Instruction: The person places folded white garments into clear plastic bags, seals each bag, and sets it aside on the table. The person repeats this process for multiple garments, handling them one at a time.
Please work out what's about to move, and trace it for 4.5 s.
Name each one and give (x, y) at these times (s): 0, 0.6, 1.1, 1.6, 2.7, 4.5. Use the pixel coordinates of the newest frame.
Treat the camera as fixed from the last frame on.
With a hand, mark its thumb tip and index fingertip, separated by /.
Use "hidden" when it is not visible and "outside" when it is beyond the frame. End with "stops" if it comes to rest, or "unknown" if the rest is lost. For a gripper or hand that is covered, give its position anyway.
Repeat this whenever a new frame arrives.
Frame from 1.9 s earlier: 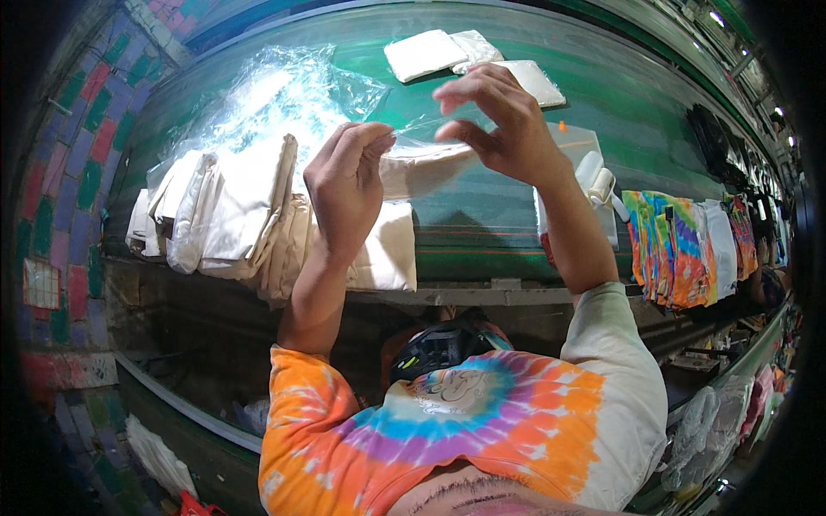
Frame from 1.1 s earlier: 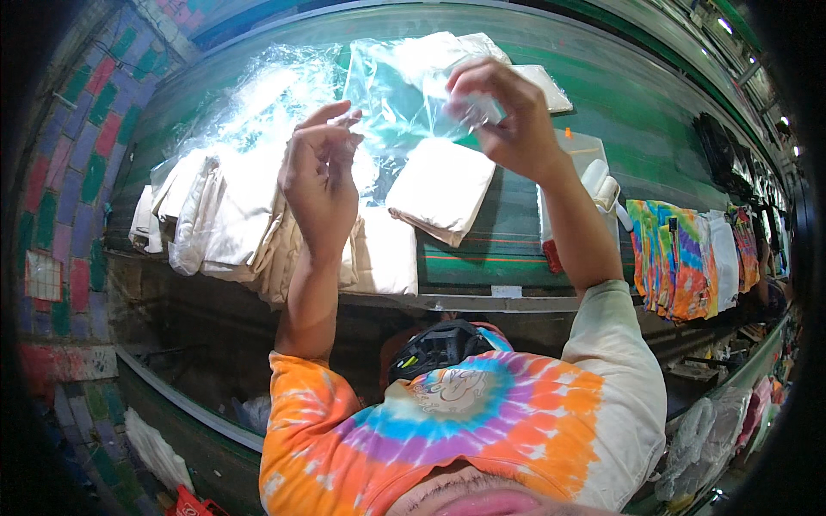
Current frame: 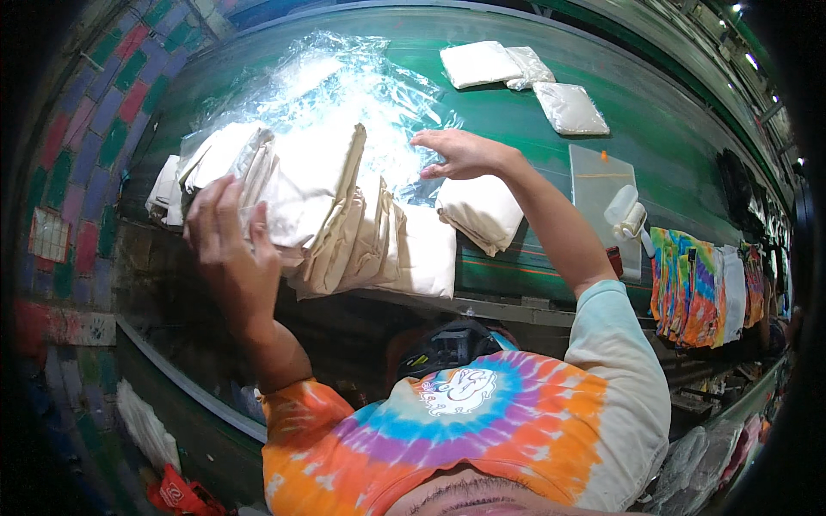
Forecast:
folded white garment: (253, 181) (220, 188) (216, 183) (230, 191) (229, 120) (429, 212)
clear plastic bag: (248, 174) (214, 193) (224, 188) (253, 195) (281, 116) (340, 85)
left hand: (263, 206)/(240, 182) (223, 183)/(219, 168) (234, 172)/(230, 176) (241, 139)/(251, 135) (207, 108)/(222, 109) (334, 67)/(327, 42)
right hand: (421, 173)/(412, 137) (305, 175)/(300, 163) (277, 203)/(264, 195) (289, 173)/(337, 141) (348, 97)/(362, 103) (481, 218)/(494, 201)

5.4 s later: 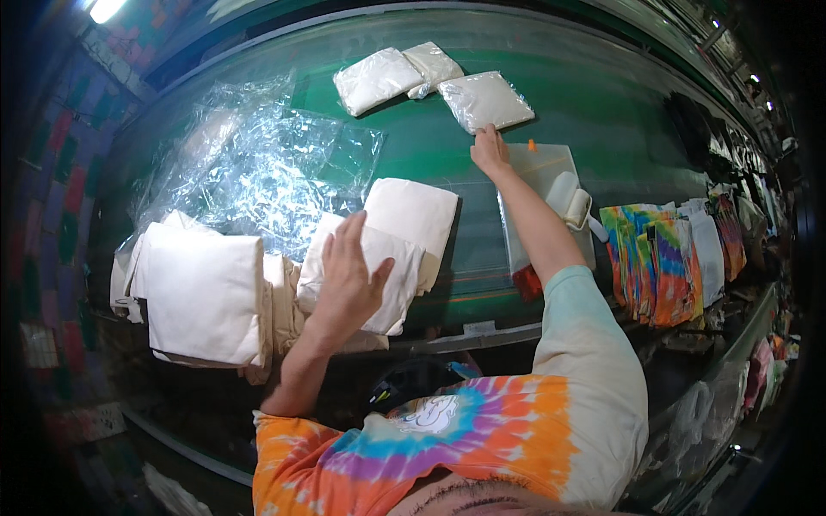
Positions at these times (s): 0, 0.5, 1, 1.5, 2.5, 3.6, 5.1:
white garment in clear bag: (487, 102) (479, 107) (375, 197) (343, 253) (360, 275) (354, 319) (339, 335)
left hand: (386, 261)/(361, 214) (397, 240)/(379, 209) (350, 221)/(348, 212) (339, 287)/(306, 270) (394, 286)/(362, 251) (338, 268)/(346, 275) (336, 262)/(340, 269)
right hand: (476, 145)/(480, 136) (465, 134)/(468, 129) (451, 218)/(438, 207) (382, 275)/(393, 270) (386, 269)/(397, 272) (378, 263)/(376, 254) (392, 314)/(380, 319)

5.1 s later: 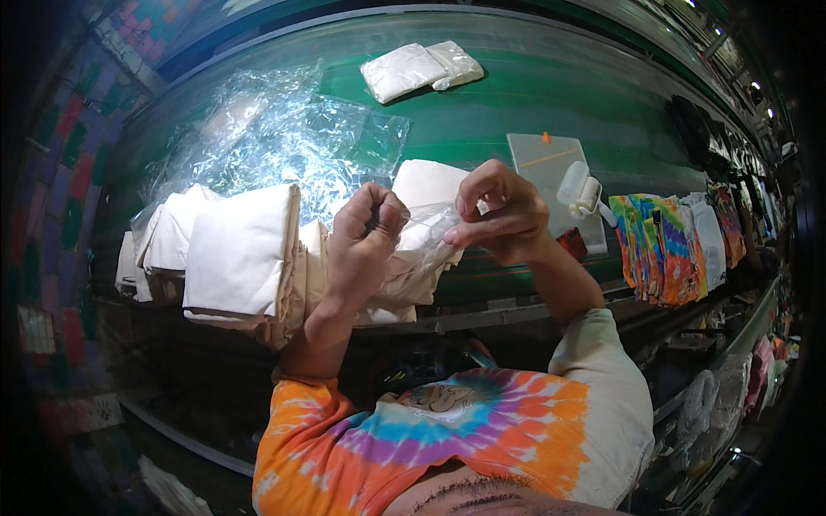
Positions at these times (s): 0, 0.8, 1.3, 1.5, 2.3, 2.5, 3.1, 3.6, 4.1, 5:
white garment in clear bag: (416, 255) (424, 266) (425, 265) (432, 263) (429, 277) (429, 268) (409, 223) (434, 238) (438, 245) (423, 231)
left hand: (396, 206)/(399, 213) (443, 236)/(456, 227) (433, 212)/(438, 203) (425, 212)/(440, 205) (465, 235)/(462, 219) (441, 213)/(441, 199) (364, 166)/(369, 134) (428, 174)/(434, 177) (412, 161)/(421, 173) (406, 158)/(409, 165)
right hand: (454, 248)/(452, 243) (472, 245)/(474, 230) (483, 264)/(478, 243) (489, 262)/(485, 241) (479, 260)/(477, 245) (477, 256)/(473, 242) (452, 185)/(447, 178) (433, 133)/(424, 138) (448, 135)/(434, 138) (427, 167)/(424, 150)

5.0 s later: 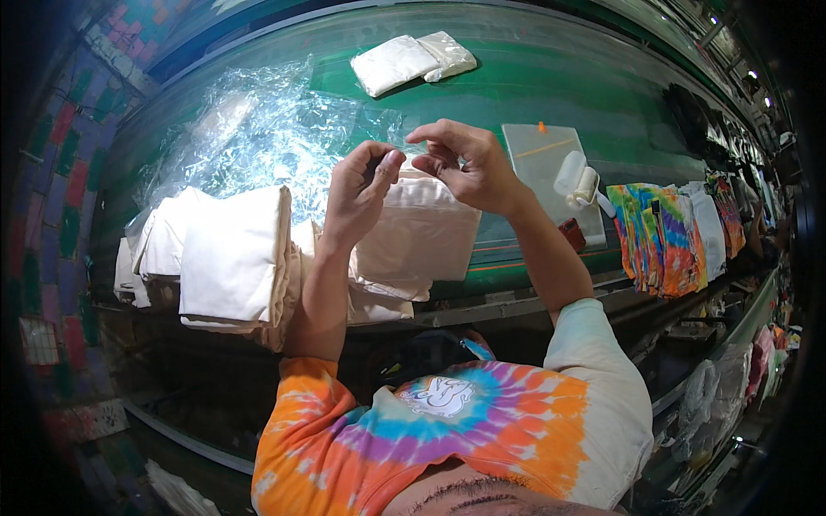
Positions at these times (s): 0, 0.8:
left hand: (396, 155)/(400, 161) (413, 175)/(394, 141)
right hand: (418, 163)/(414, 146) (449, 152)/(433, 145)

